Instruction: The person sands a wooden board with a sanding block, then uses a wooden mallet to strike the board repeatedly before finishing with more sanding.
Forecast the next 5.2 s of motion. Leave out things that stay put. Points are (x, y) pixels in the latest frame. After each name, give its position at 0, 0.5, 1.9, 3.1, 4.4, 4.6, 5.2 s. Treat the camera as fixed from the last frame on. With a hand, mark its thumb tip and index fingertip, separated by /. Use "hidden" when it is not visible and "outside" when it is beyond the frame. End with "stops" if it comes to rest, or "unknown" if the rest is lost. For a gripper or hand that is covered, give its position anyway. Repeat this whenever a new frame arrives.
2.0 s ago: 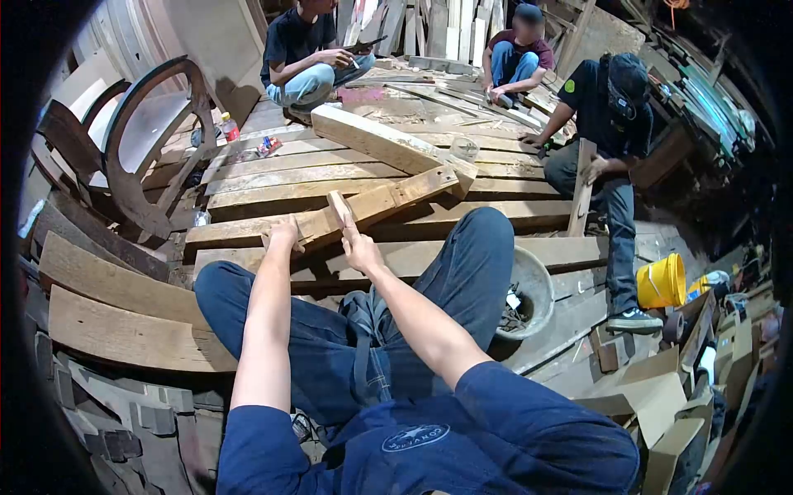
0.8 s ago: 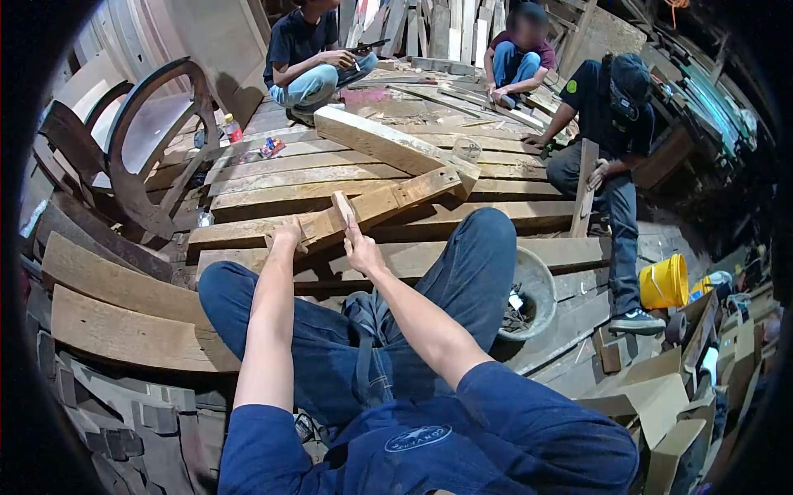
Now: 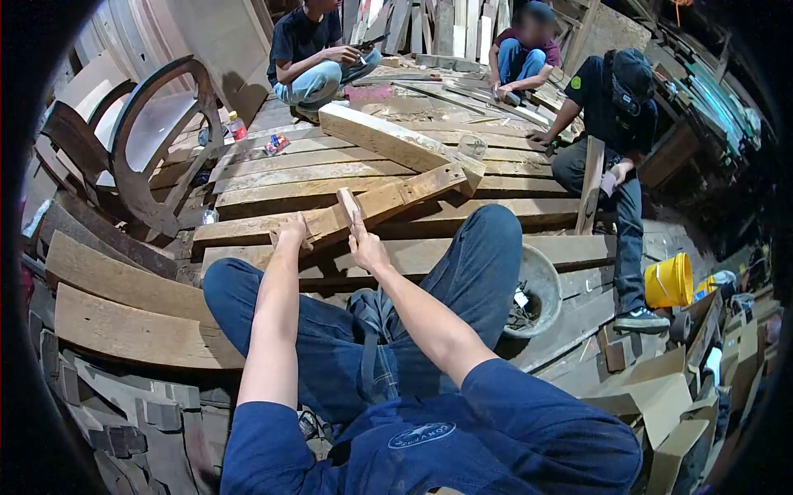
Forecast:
small wooden sanding block: (351, 208) (350, 209) (382, 200) (414, 189) (330, 221) (397, 191) (392, 188)
right hand: (352, 239)/(360, 207) (351, 239)/(359, 208) (376, 226)/(386, 201) (399, 210)/(411, 198) (346, 244)/(341, 217) (388, 215)/(402, 194) (394, 209)/(396, 188)

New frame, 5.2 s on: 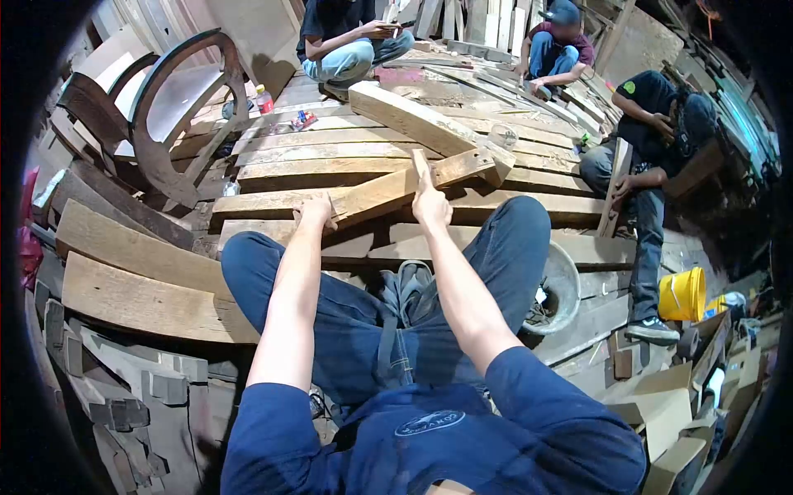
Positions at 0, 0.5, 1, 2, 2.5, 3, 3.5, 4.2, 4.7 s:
small wooden sanding block: (423, 171) (344, 192) (399, 164) (376, 178) (401, 174) (385, 178) (360, 194) (436, 177) (373, 191)
left hand: (332, 233)/(320, 192) (324, 228)/(320, 191) (329, 224)/(322, 191) (327, 223)/(320, 187) (328, 223)/(318, 190) (333, 228)/(317, 188) (332, 225)/(317, 216) (336, 224)/(324, 189) (335, 228)/(323, 192)
right hand: (423, 192)/(426, 171) (362, 212)/(347, 191) (400, 172)/(399, 164) (401, 188)/(386, 165) (430, 186)/(409, 167) (410, 198)/(410, 187) (385, 215)/(390, 202) (424, 190)/(438, 168) (381, 208)/(397, 206)

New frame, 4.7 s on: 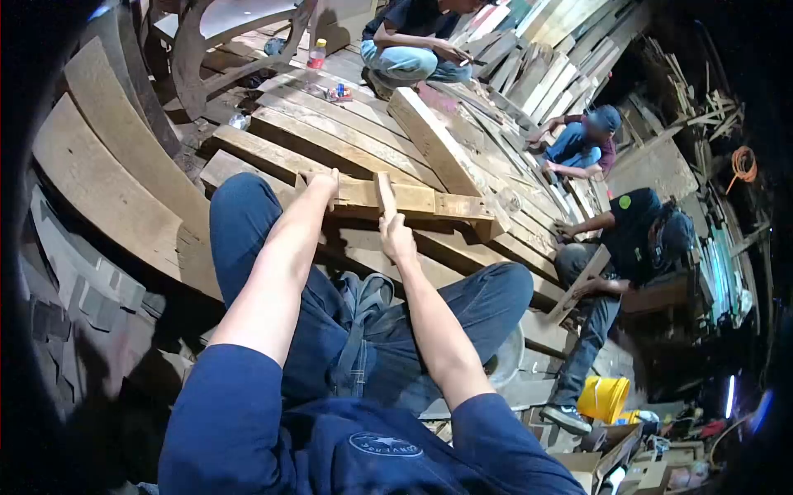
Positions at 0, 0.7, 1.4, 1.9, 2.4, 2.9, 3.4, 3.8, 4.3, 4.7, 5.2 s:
small wooden sanding block: (385, 197) (415, 197) (362, 198) (411, 200) (389, 197) (364, 196) (355, 189) (342, 188) (354, 183) (348, 185) (341, 184)
left hand: (327, 212)/(331, 172) (327, 214)/(330, 169) (326, 213)/(329, 172) (312, 200)/(314, 164) (312, 200)/(316, 164) (317, 194)/(320, 165) (317, 193)/(320, 163) (317, 193)/(319, 166) (316, 193)/(321, 161) stops
right hand: (385, 216)/(399, 221) (401, 210)/(410, 218) (367, 223)/(383, 222) (393, 215)/(403, 222) (378, 218)/(391, 222) (363, 224)/(375, 224) (360, 215)/(371, 212) (344, 217)/(355, 210) (356, 208)/(367, 203) (353, 214)/(363, 209) (341, 212)/(353, 206)

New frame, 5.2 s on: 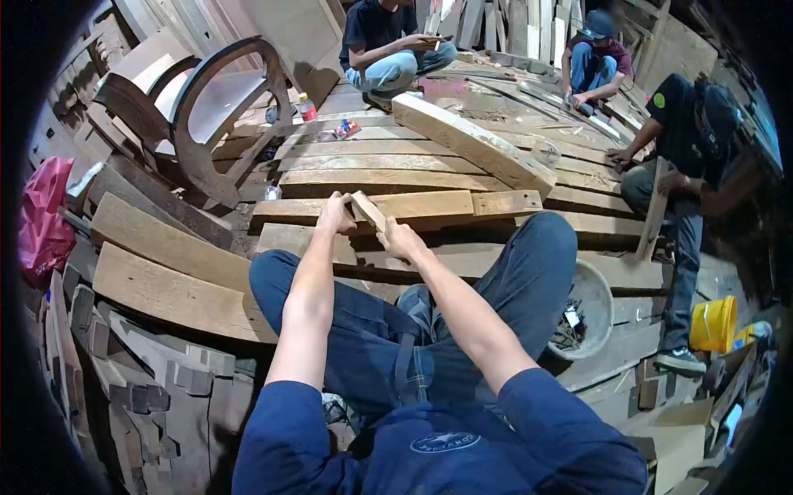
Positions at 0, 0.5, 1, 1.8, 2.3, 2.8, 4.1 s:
small wooden sanding block: (369, 212) (370, 212) (371, 215) (447, 196) (445, 198) (463, 195) (434, 190)
right hand: (379, 236)/(390, 226) (383, 236)/(395, 226) (384, 240)/(396, 232) (433, 212)/(448, 216) (432, 216)/(445, 218) (449, 210)/(462, 215) (427, 214)/(446, 208)

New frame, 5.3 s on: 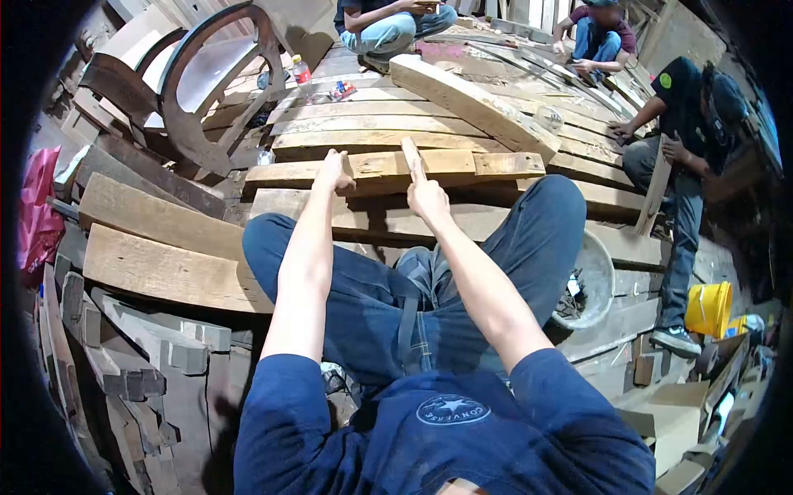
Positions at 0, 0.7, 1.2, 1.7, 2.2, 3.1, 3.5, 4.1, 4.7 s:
small wooden sanding block: (413, 161) (398, 169) (411, 157) (393, 156) (378, 163) (352, 172) (353, 168) (365, 162) (371, 154)
left hand: (351, 187)/(345, 156) (350, 186)/(344, 154) (353, 187)/(344, 155) (352, 187)/(346, 152) (351, 186)/(346, 150) (352, 181)/(333, 147) (353, 182)/(332, 146) (352, 180)/(323, 141) (353, 186)/(319, 151)
right hand: (414, 187)/(419, 155) (402, 196)/(406, 165) (406, 182)/(416, 154) (389, 181)/(396, 153) (378, 189)/(384, 160) (365, 200)/(360, 174) (364, 194)/(364, 164) (373, 185)/(373, 157) (374, 178)/(376, 152)

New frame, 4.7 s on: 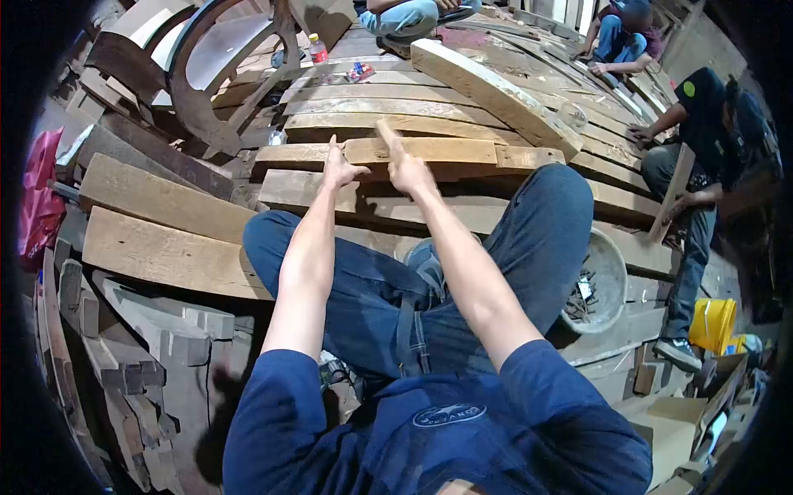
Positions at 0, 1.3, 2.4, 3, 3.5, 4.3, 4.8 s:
small wooden sanding block: (390, 140) (386, 140) (401, 140) (454, 143) (411, 149) (459, 137) (472, 141)
left hand: (369, 172)/(335, 133) (364, 166)/(344, 139) (369, 172)/(342, 139) (366, 170)/(349, 132) (367, 172)/(347, 132) (367, 173)/(347, 133) (404, 175)/(387, 127)
right hand: (392, 165)/(395, 137) (386, 166)/(388, 137) (399, 161)/(410, 135) (444, 162)/(459, 136) (417, 175)/(425, 144) (446, 158)/(465, 139) (457, 162)/(483, 142)

